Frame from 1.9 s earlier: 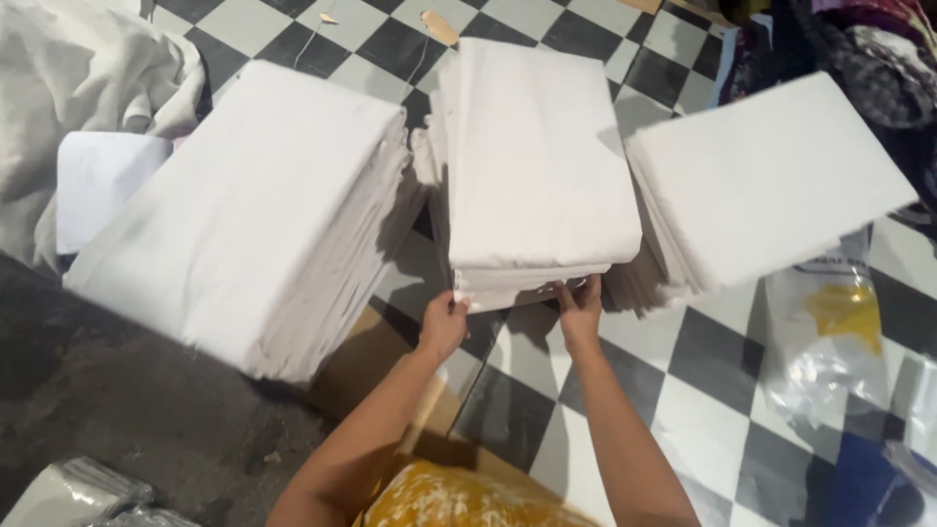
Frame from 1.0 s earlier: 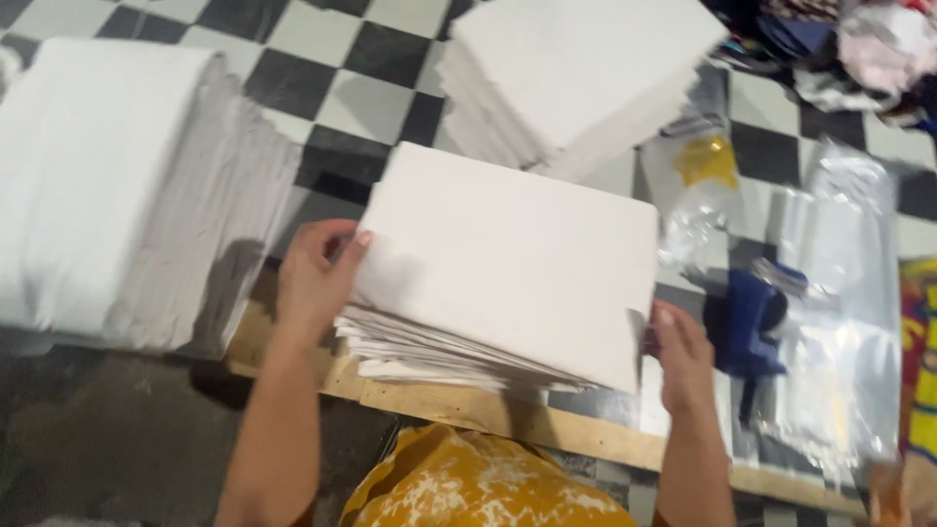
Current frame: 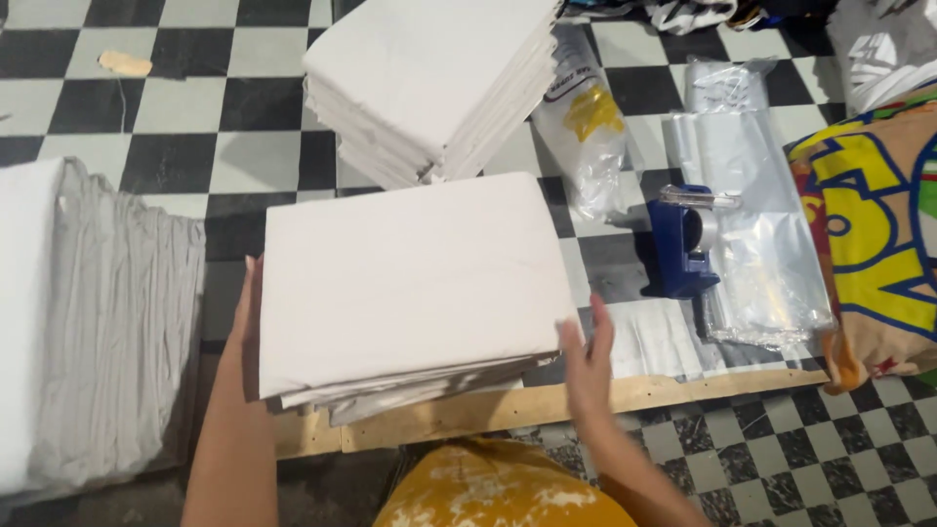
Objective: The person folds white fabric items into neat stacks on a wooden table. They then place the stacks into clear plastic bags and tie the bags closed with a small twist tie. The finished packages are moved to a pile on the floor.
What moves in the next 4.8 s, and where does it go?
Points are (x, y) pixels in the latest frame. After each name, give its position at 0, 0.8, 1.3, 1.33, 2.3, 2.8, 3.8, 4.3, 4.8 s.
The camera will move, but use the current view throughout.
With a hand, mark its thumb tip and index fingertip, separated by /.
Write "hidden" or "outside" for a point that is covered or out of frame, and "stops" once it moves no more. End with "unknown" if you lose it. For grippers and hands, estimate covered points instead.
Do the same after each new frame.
stack of folded white fabric: (414, 293) (365, 337) (398, 331) (400, 329) (401, 266) (410, 261) (390, 242) stops
wide stack of folded white fabric: (432, 76) (432, 76) (417, 41) (417, 36) (431, 72) stops
pack of plastic bags with yellow star: (583, 120) (583, 120) (583, 120) (583, 120) (562, 120) (559, 145) (557, 186) (583, 207) (570, 197)
left hand: (250, 256)/(289, 244) (324, 459)/(323, 436) (369, 460)/(376, 436) (379, 455)/(384, 431) (386, 426)/(388, 424) (410, 387)/(451, 360) (543, 283)/(544, 258) (591, 300)/(588, 286) (557, 285)/(553, 270)
right hand: (566, 320)/(587, 295) (435, 177)/(432, 178) (409, 120)/(392, 136) (413, 117)/(394, 133) (578, 185)/(592, 185) (566, 218)/(571, 223) (601, 245)/(598, 255) (622, 244)/(613, 256) (718, 333)/(714, 345)

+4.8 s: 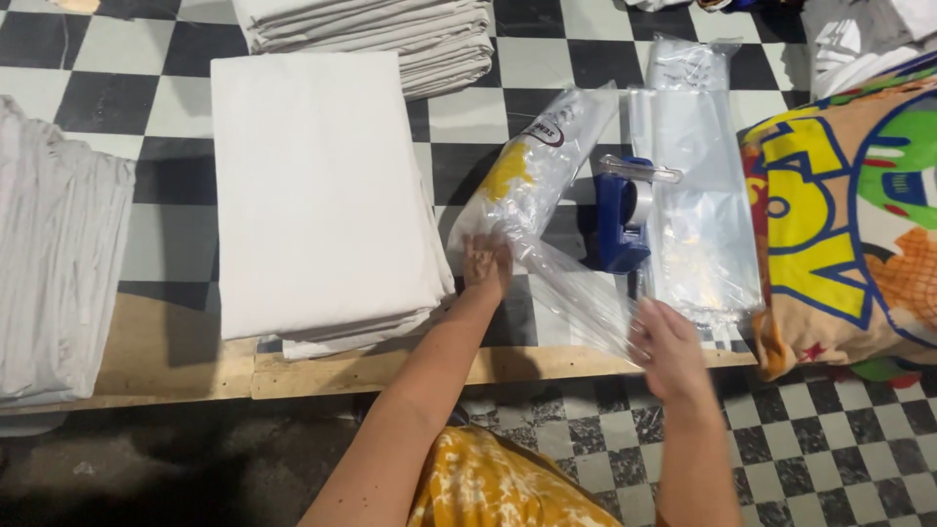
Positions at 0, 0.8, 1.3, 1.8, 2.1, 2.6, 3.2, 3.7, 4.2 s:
pack of plastic bags with yellow star: (524, 168) (545, 169) stops
clear plastic bag: (578, 297) (665, 412) (587, 360) (598, 343) (576, 347) (441, 363) (321, 440) outside (276, 471)
left hand: (506, 257)/(505, 242) (541, 400)/(518, 388) (464, 300)/(409, 218) (462, 377)/(462, 312) (423, 398)/(417, 381) (229, 436)/(252, 436) outside (231, 517)/(252, 520) (160, 514)/(181, 520)
right hand: (647, 307)/(642, 318) (864, 441)/(839, 445) (733, 385)/(725, 386) (764, 286)/(754, 296) (740, 261)/(729, 277) (588, 240)/(584, 249) (404, 335)/(407, 331) (272, 501)/(272, 496) (356, 415)/(374, 366)

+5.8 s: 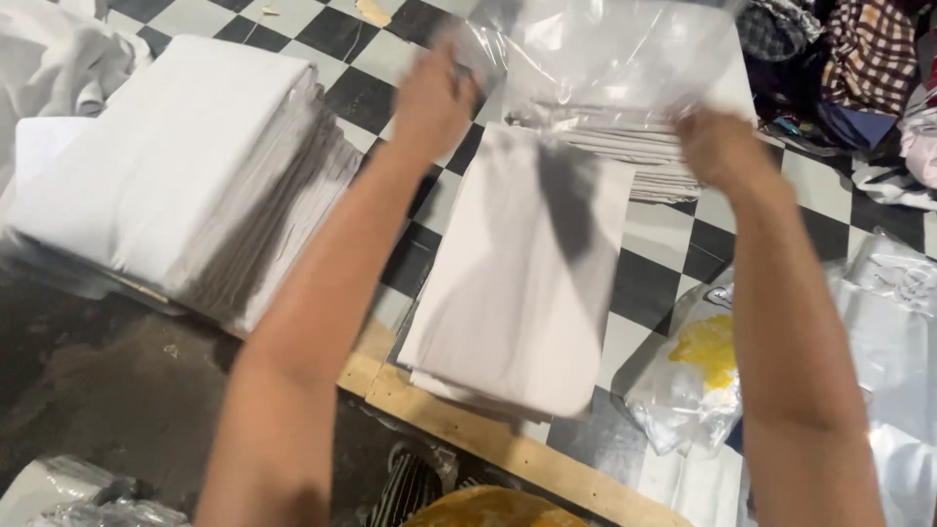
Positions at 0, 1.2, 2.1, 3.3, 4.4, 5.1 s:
stack of folded white fabric: (523, 275) (523, 275) (523, 275) (513, 306) (518, 269) (518, 269)
clear plastic bag: (593, 59) (528, 93) (472, 124) (459, 176) (488, 139) (522, 165)
left hand: (470, 74)/(451, 45) (475, 182)/(482, 176) (429, 175)/(406, 159) (415, 321)/(417, 323) (482, 125)/(475, 140) (473, 165)/(462, 177)
right hand: (691, 117)/(689, 119) (559, 211)/(555, 204) (571, 179)/(576, 173) (577, 329)/(576, 322) (570, 168)/(571, 146) (620, 181)/(622, 165)

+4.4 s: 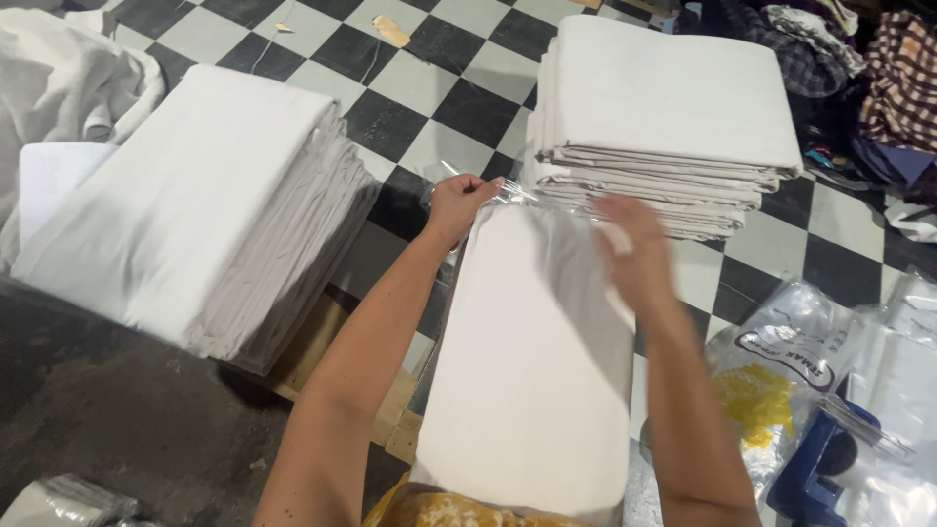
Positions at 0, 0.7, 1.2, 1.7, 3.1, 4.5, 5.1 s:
stack of folded white fabric: (534, 351) (534, 351) (538, 358) (532, 360) (456, 398) (457, 361) (467, 375)
clear plastic bag: (505, 198) (542, 227) (542, 307) (536, 300) (451, 368) (474, 358) (475, 357)
left hand: (499, 184)/(491, 198) (489, 230)/(477, 241) (433, 351)/(428, 344) (436, 358)/(454, 356) (401, 510)/(420, 492) outside/(530, 504) (542, 526)/(597, 483)
right hand: (595, 238)/(597, 216) (648, 246)/(651, 228) (638, 375)/(639, 353) (578, 386)/(560, 380) (552, 502)/(559, 474) outside (551, 522)/(550, 525)

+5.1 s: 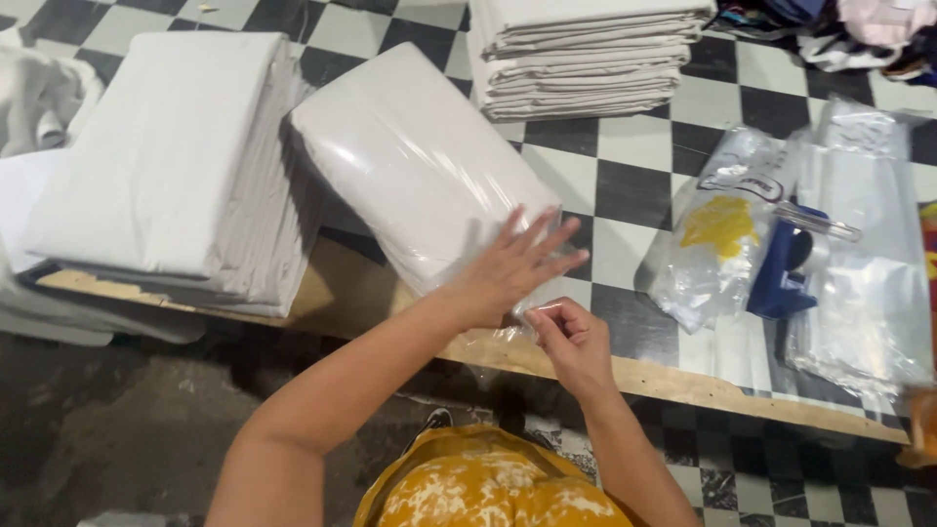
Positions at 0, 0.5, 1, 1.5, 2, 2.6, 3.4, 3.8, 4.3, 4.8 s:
left hand: (528, 313)/(562, 257) (508, 210)/(520, 231) (533, 241)/(540, 224) (553, 292)/(553, 241) (539, 267)/(533, 273) (537, 270)/(529, 274) (565, 257)/(531, 269) (563, 246)/(540, 256) (572, 243)/(555, 202) (561, 244)/(549, 222)
right hand: (537, 315)/(537, 320) (530, 279)/(563, 267) (538, 345)/(562, 295) (543, 279)/(539, 272) (542, 281)/(545, 282) (565, 257)/(565, 255) (565, 276)/(563, 276) (534, 263)/(534, 260) (543, 243)/(554, 240) (559, 236)/(543, 230)

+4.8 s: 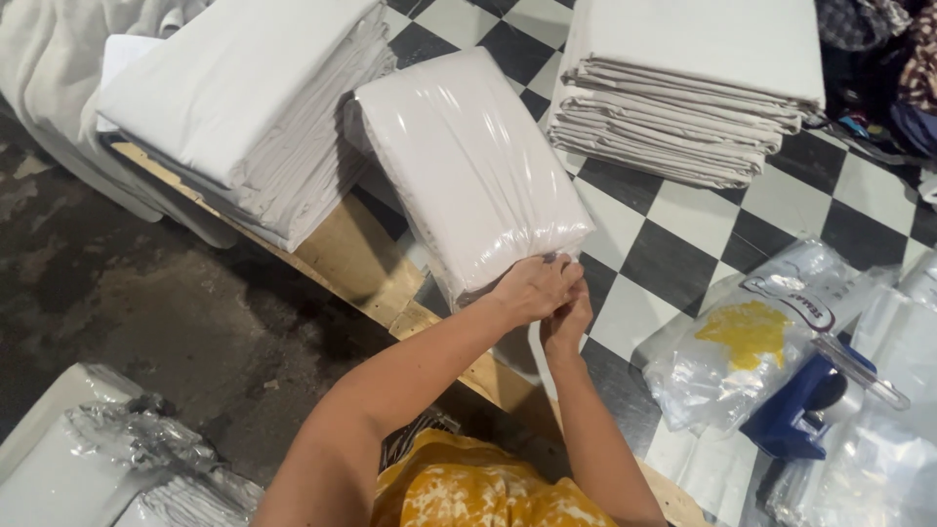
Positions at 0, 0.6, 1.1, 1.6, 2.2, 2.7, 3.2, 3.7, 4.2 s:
left hand: (576, 292)/(572, 266) (535, 303)/(541, 289) (540, 318)/(535, 310) (530, 318)/(546, 305) (535, 317)/(533, 316) (522, 308)/(525, 308) (525, 309)/(528, 303) (528, 333)/(537, 316) (525, 328)/(533, 307)
right hand: (577, 283)/(565, 272) (564, 299)/(568, 296) (548, 283)/(555, 283) (554, 325)/(556, 322) (549, 300)/(547, 304) (531, 314)/(534, 293) (551, 306)/(550, 303) (544, 312)/(534, 307) (530, 311)/(529, 305)

